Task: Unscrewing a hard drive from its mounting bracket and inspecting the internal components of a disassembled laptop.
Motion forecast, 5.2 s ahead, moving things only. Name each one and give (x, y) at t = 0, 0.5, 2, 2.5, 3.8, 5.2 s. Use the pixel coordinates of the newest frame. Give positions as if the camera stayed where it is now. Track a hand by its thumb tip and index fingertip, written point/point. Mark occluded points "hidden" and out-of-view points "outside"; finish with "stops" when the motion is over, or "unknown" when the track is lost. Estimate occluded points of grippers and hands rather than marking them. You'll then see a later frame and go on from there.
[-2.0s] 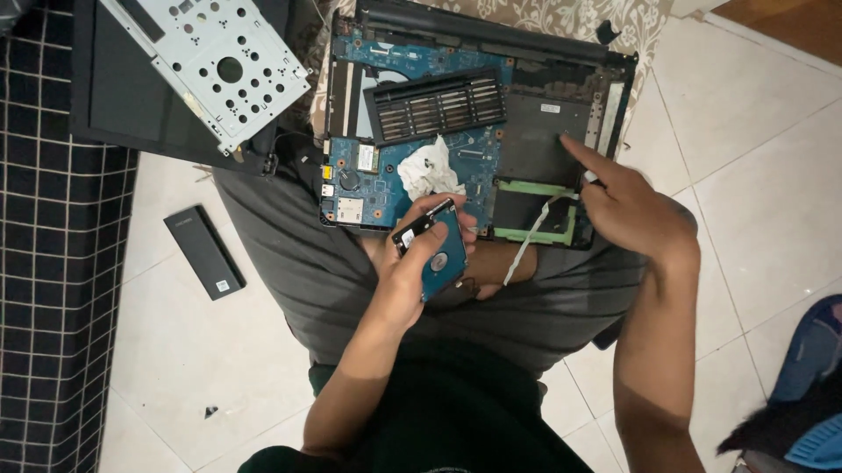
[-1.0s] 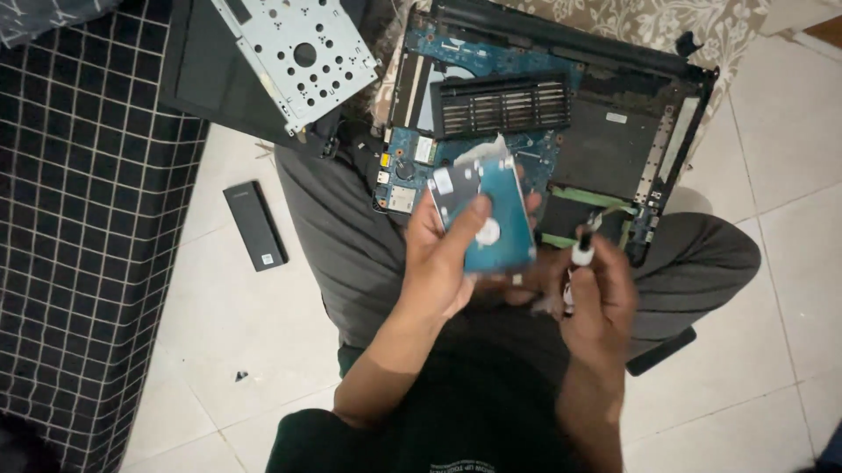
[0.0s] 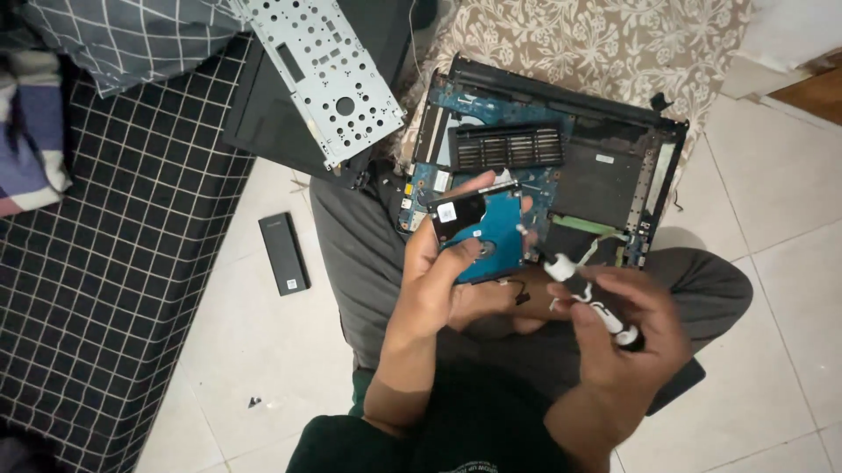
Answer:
black and white screwdriver: (581, 290) (586, 280) (576, 287) (552, 302) (586, 228) (589, 232)
left hand: (481, 237)/(491, 177) (463, 244)/(488, 177) (457, 245)/(489, 174) (454, 237)/(495, 173) (487, 250)/(491, 165) (490, 250)/(487, 190)
right hand: (581, 297)/(600, 281) (604, 294)/(610, 275) (586, 293)/(591, 281) (556, 311)/(561, 299) (540, 265)/(563, 255) (529, 273)/(568, 260)

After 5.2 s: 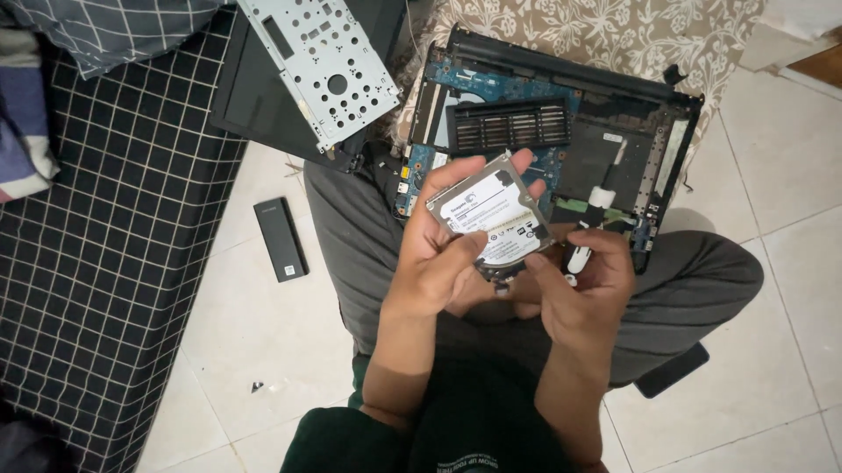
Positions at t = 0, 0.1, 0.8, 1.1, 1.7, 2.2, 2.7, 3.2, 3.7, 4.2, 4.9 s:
blue and silver laptop hard drive: (491, 217) (501, 212) (467, 212) (485, 218) (481, 219) (482, 220) (480, 210) (481, 202) (479, 195) (472, 204) (464, 221)
black and white screwdriver: (595, 213) (612, 226) (606, 259) (566, 259) (556, 264) (557, 265) (552, 263) (552, 235) (547, 226) (548, 233) (537, 232)
left hand: (489, 233)/(485, 169) (496, 228)/(488, 148) (474, 205)/(496, 146) (498, 223)/(523, 159) (494, 224)/(526, 166) (493, 226)/(528, 169) (483, 225)/(519, 161) (483, 215)/(509, 146) (482, 214)/(502, 140) (480, 213)/(500, 147) (479, 222)/(499, 161)
right hand: (531, 257)/(572, 243) (542, 252)/(590, 251) (561, 285)/(624, 272) (564, 278)/(581, 257) (554, 273)/(569, 256) (557, 274)/(569, 259) (543, 282)/(556, 262) (576, 230)/(562, 300) (557, 226)/(543, 271) (539, 270)/(559, 220) (537, 255)/(532, 230)

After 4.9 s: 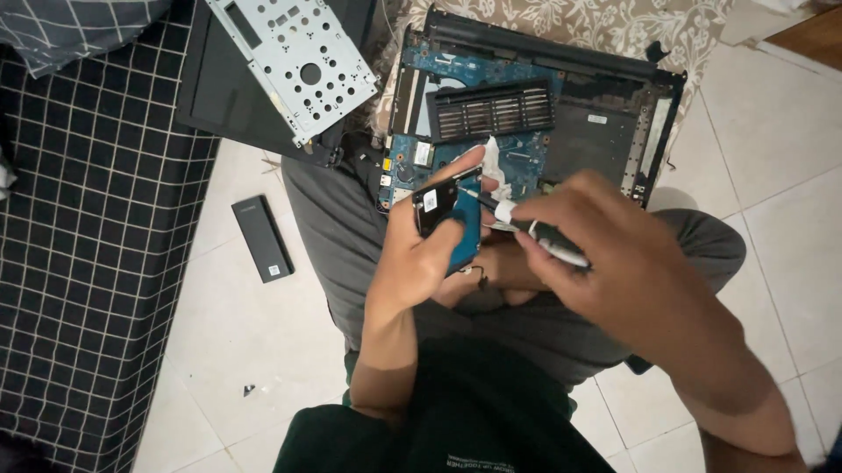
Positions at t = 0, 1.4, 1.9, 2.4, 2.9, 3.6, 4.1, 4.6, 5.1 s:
blue and silver laptop hard drive: (449, 215) (438, 201) (434, 198) (434, 199) (432, 206) (434, 210) (446, 216) (447, 224) (454, 228)
black and white screwdriver: (524, 225) (507, 215) (516, 209) (521, 206) (517, 210) (526, 229) (537, 242) (546, 247) (553, 255)
left hand: (464, 216)/(482, 151) (453, 193)/(466, 143) (448, 189)/(462, 141) (448, 194)/(466, 141) (446, 197)/(463, 146) (452, 204)/(468, 152) (458, 210)/(473, 161) (460, 215)/(473, 170) (467, 221)/(478, 178)
right hand: (525, 248)/(519, 223) (516, 233)/(512, 220) (501, 238)/(520, 199) (518, 227)/(539, 176) (537, 213)/(549, 184) (520, 252)/(545, 240) (533, 271)/(561, 258) (537, 274)/(567, 261) (549, 274)/(570, 257)

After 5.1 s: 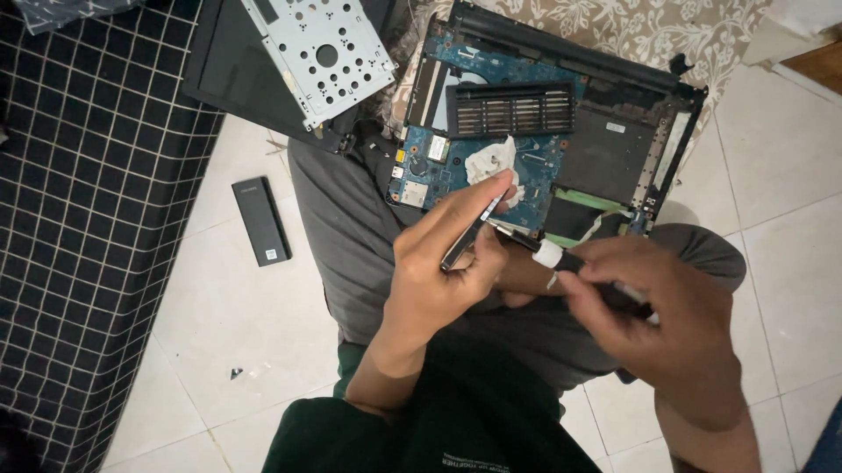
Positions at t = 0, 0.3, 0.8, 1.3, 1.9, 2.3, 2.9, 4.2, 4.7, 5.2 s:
blue and silver laptop hard drive: (474, 231) (472, 233) (465, 236) (462, 238) (464, 238) (465, 236) (466, 233) (493, 225) (488, 230) (467, 212)
black and white screwdriver: (570, 265) (571, 269) (555, 275) (559, 272) (550, 286) (563, 273) (549, 270) (540, 274) (541, 273) (625, 223)
left hand: (486, 225)/(504, 182) (490, 225)/(510, 183) (483, 225)/(503, 184) (483, 226)/(503, 184) (485, 233)/(504, 186) (483, 228)/(505, 188) (486, 224)/(506, 182) (510, 226)/(533, 180) (508, 224)/(534, 184) (479, 192)/(499, 161)
right hand: (564, 284)/(588, 269) (542, 297)/(600, 275) (553, 310)/(563, 295) (558, 289)/(575, 268) (548, 320)/(548, 304) (560, 288)/(562, 264) (545, 296)/(552, 263) (522, 281)/(513, 220) (528, 284)/(518, 217) (615, 235)/(611, 172)

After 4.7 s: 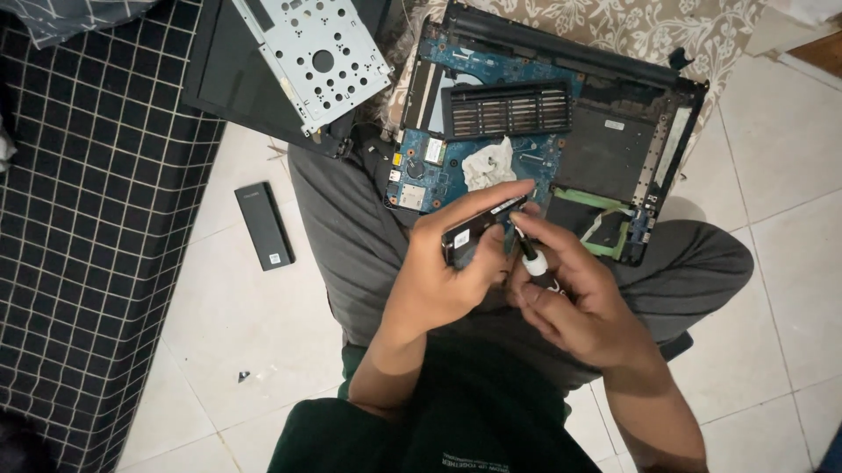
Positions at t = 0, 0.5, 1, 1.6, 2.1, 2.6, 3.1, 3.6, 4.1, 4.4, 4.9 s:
blue and silver laptop hard drive: (483, 231) (462, 214) (482, 207) (483, 205) (480, 206) (482, 207) (476, 209) (476, 208) (477, 209) (475, 207) (484, 225)
black and white screwdriver: (539, 273) (626, 220) (663, 194) (663, 190) (665, 195) (658, 186) hidden hidden hidden hidden (631, 246)
left hand: (502, 225)/(528, 184) (473, 194)/(493, 161) (496, 190)/(516, 160) (495, 188)/(521, 160) (492, 187)/(517, 161) (498, 190)/(521, 160) (488, 191)/(517, 162) (487, 193)/(516, 161) (489, 195)/(519, 164) (486, 191)/(514, 163) (508, 207)/(528, 171)
right hand: (526, 284)/(515, 217) (616, 232)/(611, 168) (662, 202)/(643, 154) (663, 199)/(642, 152) (646, 186)/(642, 157) (649, 186)/(642, 156) (596, 194)/(593, 161) (606, 209)/(595, 159) (613, 213)/(611, 161) (616, 220)/(611, 172) (613, 266)/(632, 210)

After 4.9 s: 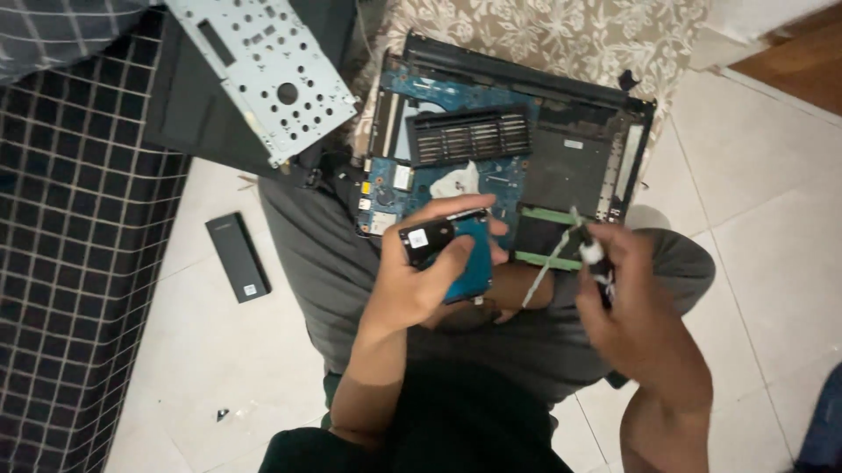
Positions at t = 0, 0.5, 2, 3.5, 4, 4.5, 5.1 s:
blue and silver laptop hard drive: (451, 254) (446, 260) (461, 282) (450, 275) (450, 280) (451, 280) (449, 271)
black and white screwdriver: (596, 261) (535, 296) (536, 284) (552, 295) (559, 295) (555, 297) (545, 284)
left hand: (472, 235)/(490, 199) (474, 249)/(497, 215) (487, 273)/(502, 235) (473, 257)/(485, 224) (474, 261)/(488, 229) (478, 263)/(484, 230) (470, 250)/(485, 222)
right hand: (581, 282)/(595, 227) (527, 309)/(526, 272) (541, 290)/(535, 261) (535, 298)/(551, 283) (532, 301)/(555, 275) (530, 305)/(553, 279) (543, 285)/(540, 285)

